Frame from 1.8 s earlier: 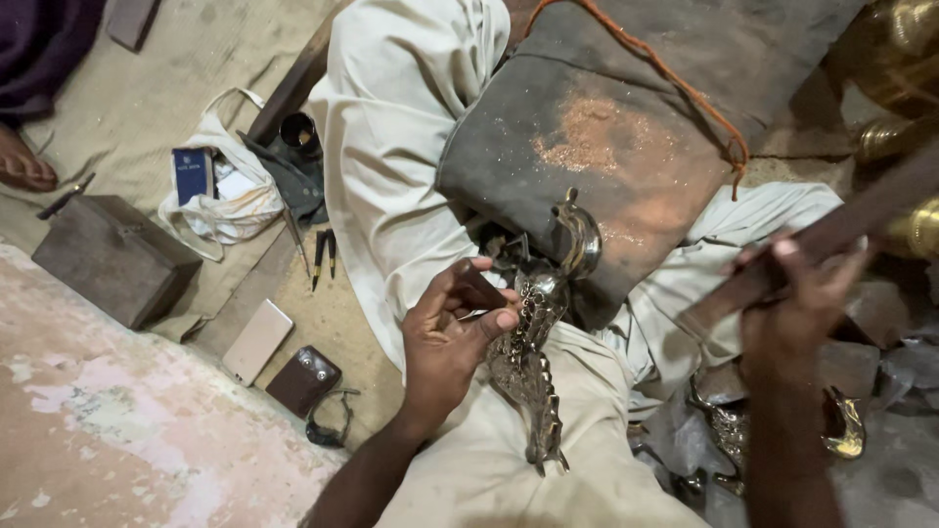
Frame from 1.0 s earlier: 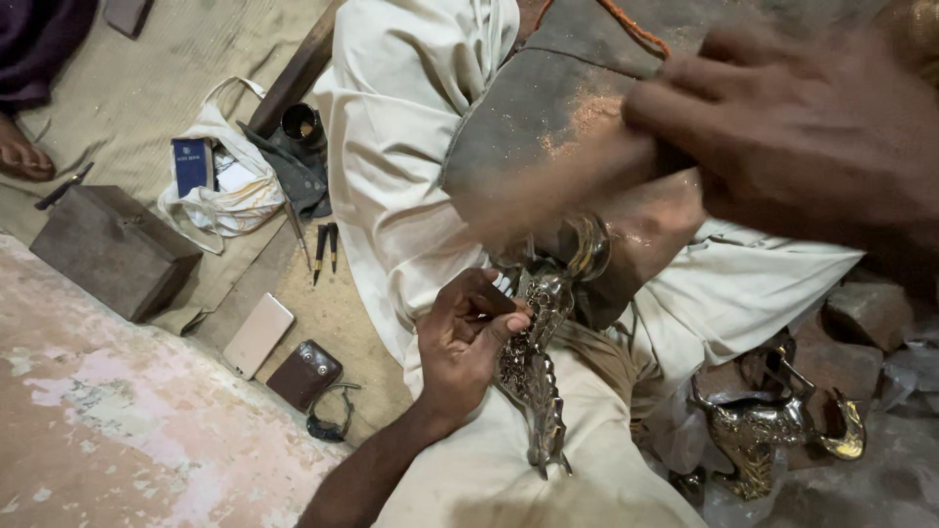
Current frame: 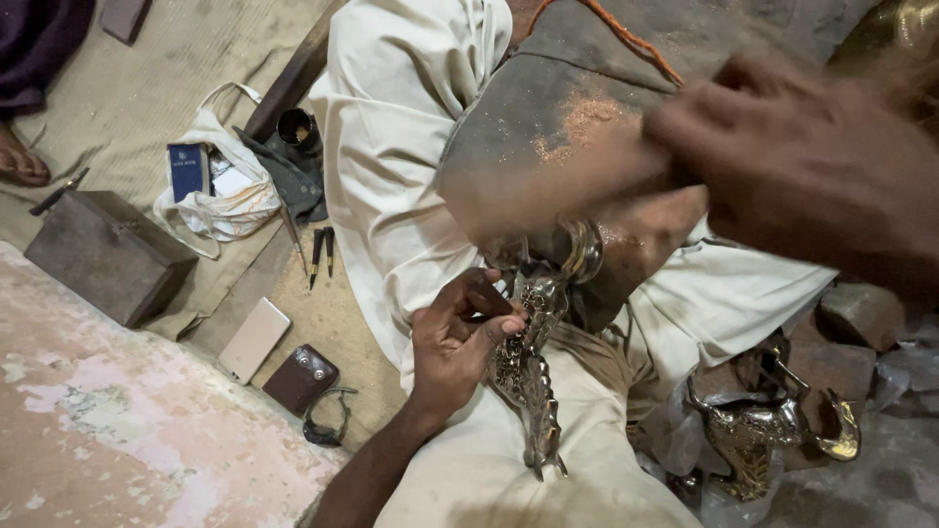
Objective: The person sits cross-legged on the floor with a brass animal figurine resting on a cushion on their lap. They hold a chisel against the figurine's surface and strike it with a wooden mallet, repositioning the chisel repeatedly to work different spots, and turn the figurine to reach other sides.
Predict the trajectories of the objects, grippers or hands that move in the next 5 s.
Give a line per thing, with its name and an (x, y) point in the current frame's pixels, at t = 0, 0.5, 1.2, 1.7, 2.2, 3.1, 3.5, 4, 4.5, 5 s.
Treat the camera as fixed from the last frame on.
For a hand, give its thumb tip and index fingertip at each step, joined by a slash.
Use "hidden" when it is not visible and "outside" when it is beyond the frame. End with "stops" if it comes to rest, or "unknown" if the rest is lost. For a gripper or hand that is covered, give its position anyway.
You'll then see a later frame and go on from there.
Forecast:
wooden stick mallet: (616, 169) (739, 251) (849, 251) (888, 199) (894, 191) (823, 180) (844, 216) (823, 232) (905, 306) outside
small steel chisel: (491, 301) (594, 357) (690, 353) (736, 336) (747, 320) (680, 331) (666, 341) (675, 377) (719, 407) (777, 409)
engraved brass animal figurine: (528, 343) (632, 403) (731, 398) (779, 382) (799, 377) (730, 378) (713, 392) (721, 430) (763, 464) (822, 468)
left hand: (514, 320)/(497, 273) (618, 378)/(606, 342) (711, 372)/(696, 328) (760, 361)/(734, 316) (773, 345)/(737, 296) (701, 353)/(671, 304) (686, 362)/(660, 315) (695, 397)/(670, 354) (731, 424)/(716, 382) (788, 423)/(769, 390)
right hand: (699, 174)/(668, 116) (839, 253)/(796, 209) outside/(912, 226) outside outside outside outside outside outside outside

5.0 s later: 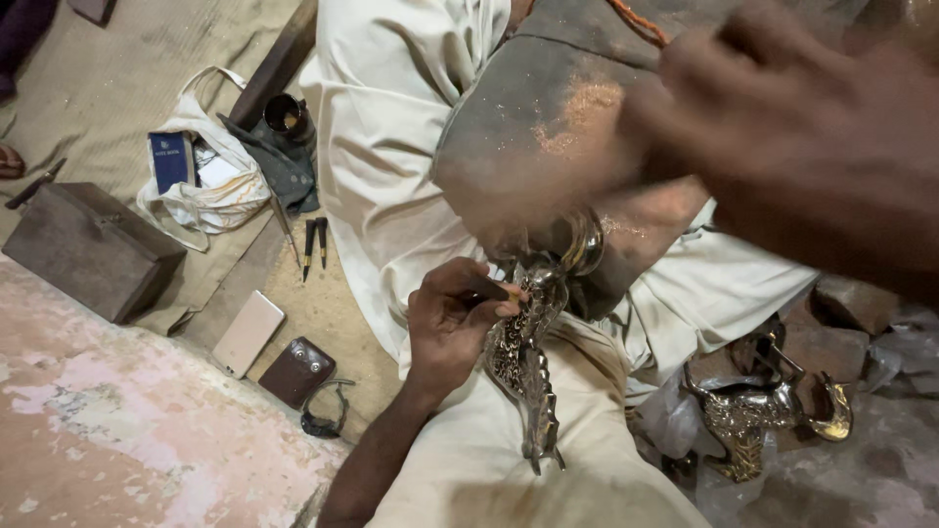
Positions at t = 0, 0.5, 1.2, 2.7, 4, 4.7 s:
wooden stick mallet: (594, 169) (596, 205) (548, 234) (576, 284) (673, 258) (780, 134)
small steel chisel: (491, 289) (515, 287) (467, 339) (471, 369) (520, 356) (603, 252)
engraved brass animal figurine: (527, 340) (545, 344) (501, 398) (502, 430) (531, 437) (607, 330)
left hand: (504, 302)/(481, 270) (538, 307)/(519, 257) (489, 359)/(460, 317) (483, 385)/(472, 349) (534, 378)/(527, 321) (603, 281)/(608, 224)
right hand: (716, 166)/(661, 109) (705, 227)/(671, 159) (663, 255)/(638, 219) (706, 321)/(680, 287) (761, 270)/(753, 217) (846, 178)/(834, 99)

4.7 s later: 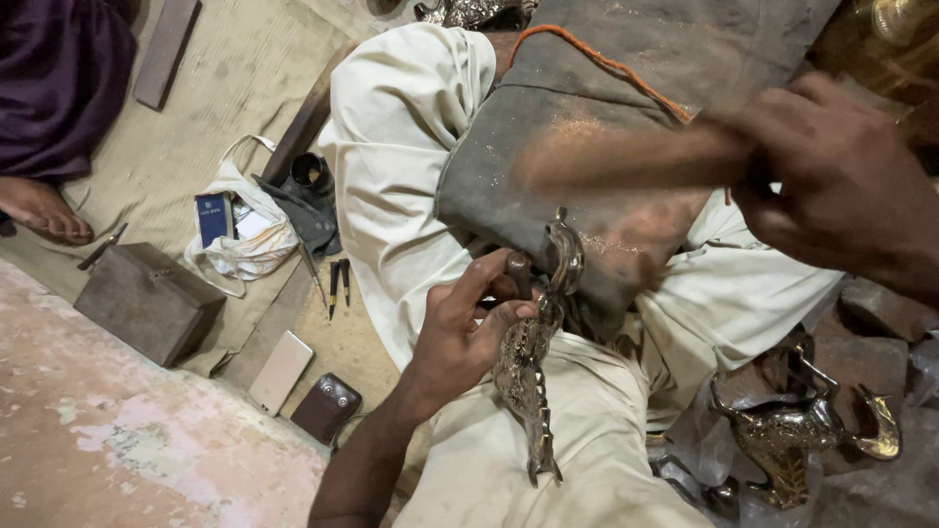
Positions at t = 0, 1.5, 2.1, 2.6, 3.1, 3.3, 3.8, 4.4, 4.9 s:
wooden stick mallet: (668, 158) (730, 129) (793, 239) (811, 248) outside outside outside outside outside
small steel chisel: (518, 279) (549, 238) (637, 275) (634, 240) (648, 206) (661, 189) (698, 163) (720, 146) (709, 132)
engraved brass animal figurine: (527, 352) (554, 324) (553, 327) (561, 306) (585, 270) (597, 252) (627, 221) (639, 203) (629, 190)
left hand: (523, 306)/(519, 252) (561, 271)/(551, 218) (590, 293)/(653, 250) (600, 262)/(651, 208) (619, 233)/(653, 180) (633, 215)/(667, 163) (664, 185)/(706, 138) (658, 164)/(737, 117) (677, 149)/(720, 109)
right hand: (737, 193)/(702, 124) (772, 168)/(776, 120) (754, 261)/(781, 245) (789, 255)/(811, 241) (833, 221)/(867, 216) (828, 212)/(861, 202) (858, 206)/(882, 199) (843, 208)/(886, 207) (853, 198)/(913, 155)

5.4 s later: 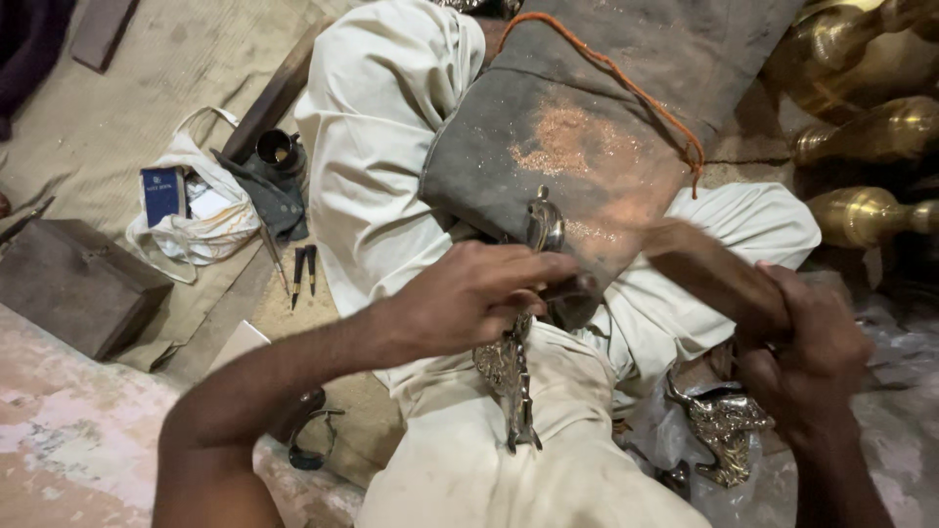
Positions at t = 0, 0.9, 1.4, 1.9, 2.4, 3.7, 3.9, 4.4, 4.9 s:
wooden stick mallet: (726, 282) (739, 204) (744, 186) (750, 186) (756, 197) (725, 205) (741, 147) (677, 204) (707, 191)
small steel chisel: (565, 289) (575, 218) (577, 203) (578, 205) (588, 222) (559, 247) (559, 250) (555, 248) (569, 231)
engraved brass animal figurine: (506, 346) (552, 280) (553, 264) (555, 264) (558, 282) (542, 314) (541, 312) (552, 307) (564, 293)
left hand: (546, 306)/(583, 260) (567, 246)/(599, 193) (555, 227)/(602, 175) (545, 229)/(601, 175) (548, 230)/(619, 189) (553, 280)/(568, 229) (545, 281)/(566, 230) (562, 265)/(587, 225) (574, 254)/(598, 210)
right hand: (755, 325)/(765, 271) (793, 220)/(808, 172) (794, 207)/(807, 159) (815, 193)/(821, 150) (803, 210)/(813, 165) (779, 224)/(779, 169) (741, 218)/(767, 162) (736, 208)/(737, 159) (773, 207)/(771, 146)

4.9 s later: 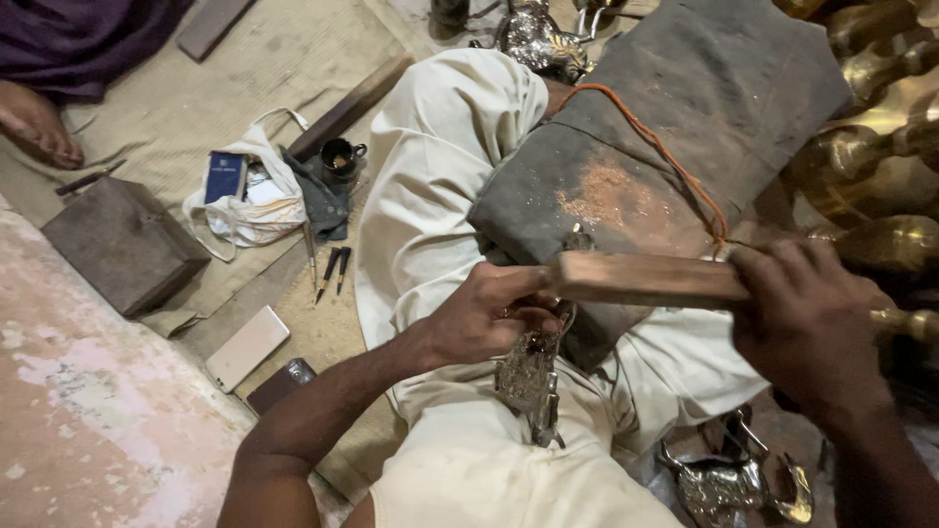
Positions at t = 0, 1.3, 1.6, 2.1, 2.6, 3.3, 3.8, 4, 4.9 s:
wooden stick mallet: (682, 283) (720, 276) (690, 278) (689, 243) (683, 296) (607, 293) (626, 288) (617, 309) (643, 314)
small steel chisel: (546, 298) (541, 297) (520, 280) (526, 310) (514, 311) (509, 330) (514, 333) (516, 338) (526, 326)
engraved brass animal figurine: (531, 356) (515, 348) (509, 345) (494, 361) (491, 364) (494, 378) (500, 384) (505, 384) (525, 370)
left hand: (548, 320)/(575, 283) (506, 304)/(549, 279) (510, 301)/(532, 266) (502, 328)/(534, 288) (502, 337)/(525, 286) (500, 352)/(516, 324) (502, 355)/(519, 320) (515, 360)/(521, 342) (522, 346)/(545, 322)
right hand: (742, 310)/(743, 254) (748, 317)/(747, 254) (740, 322)/(742, 257) (700, 336)/(714, 290) (725, 332)/(715, 278) (660, 324)/(642, 272) (664, 339)/(656, 278) (674, 339)/(659, 276) (709, 348)/(692, 283)

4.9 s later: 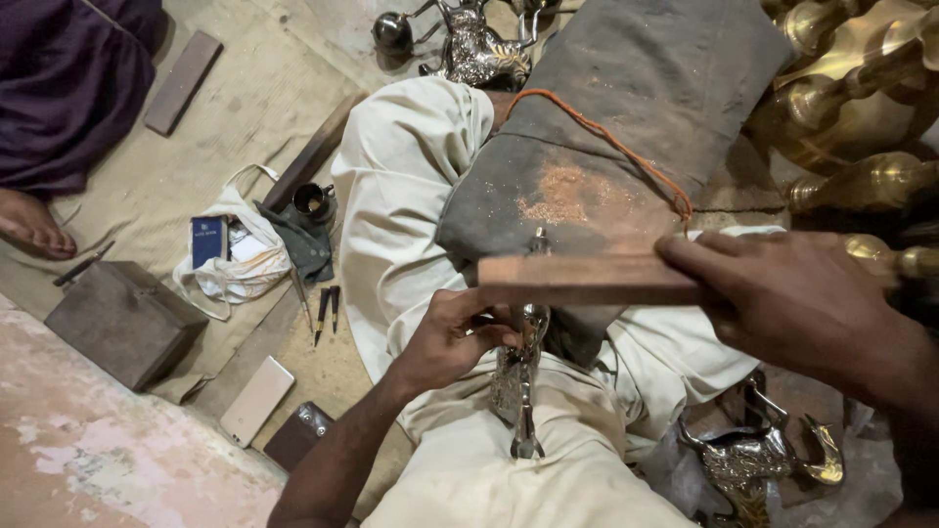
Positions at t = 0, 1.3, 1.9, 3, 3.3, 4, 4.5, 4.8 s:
wooden stick mallet: (631, 280) (637, 195) (609, 237) (647, 265) (636, 248) (636, 278) (640, 290) (635, 297)
small steel chisel: (511, 314) (476, 287) (519, 320) (510, 336) (513, 339) (517, 352) (513, 356) (516, 366)
engraved brass animal figurine: (518, 359) (516, 350) (523, 385) (516, 408) (517, 410) (517, 426) (517, 439) (518, 447)
left hand: (512, 336)/(529, 306) (495, 312)/(468, 256) (534, 339)/(518, 294) (518, 355)/(510, 311) (515, 358)/(513, 312) (515, 371)/(518, 324) (529, 381)/(511, 327) (530, 389)/(507, 333)
right hand: (705, 303)/(674, 239) (570, 248)/(575, 225) (686, 252)/(675, 196) (734, 272)/(712, 220) (724, 292)/(702, 230) (740, 315)/(704, 256) (746, 307)/(692, 266) (746, 299)/(702, 267)

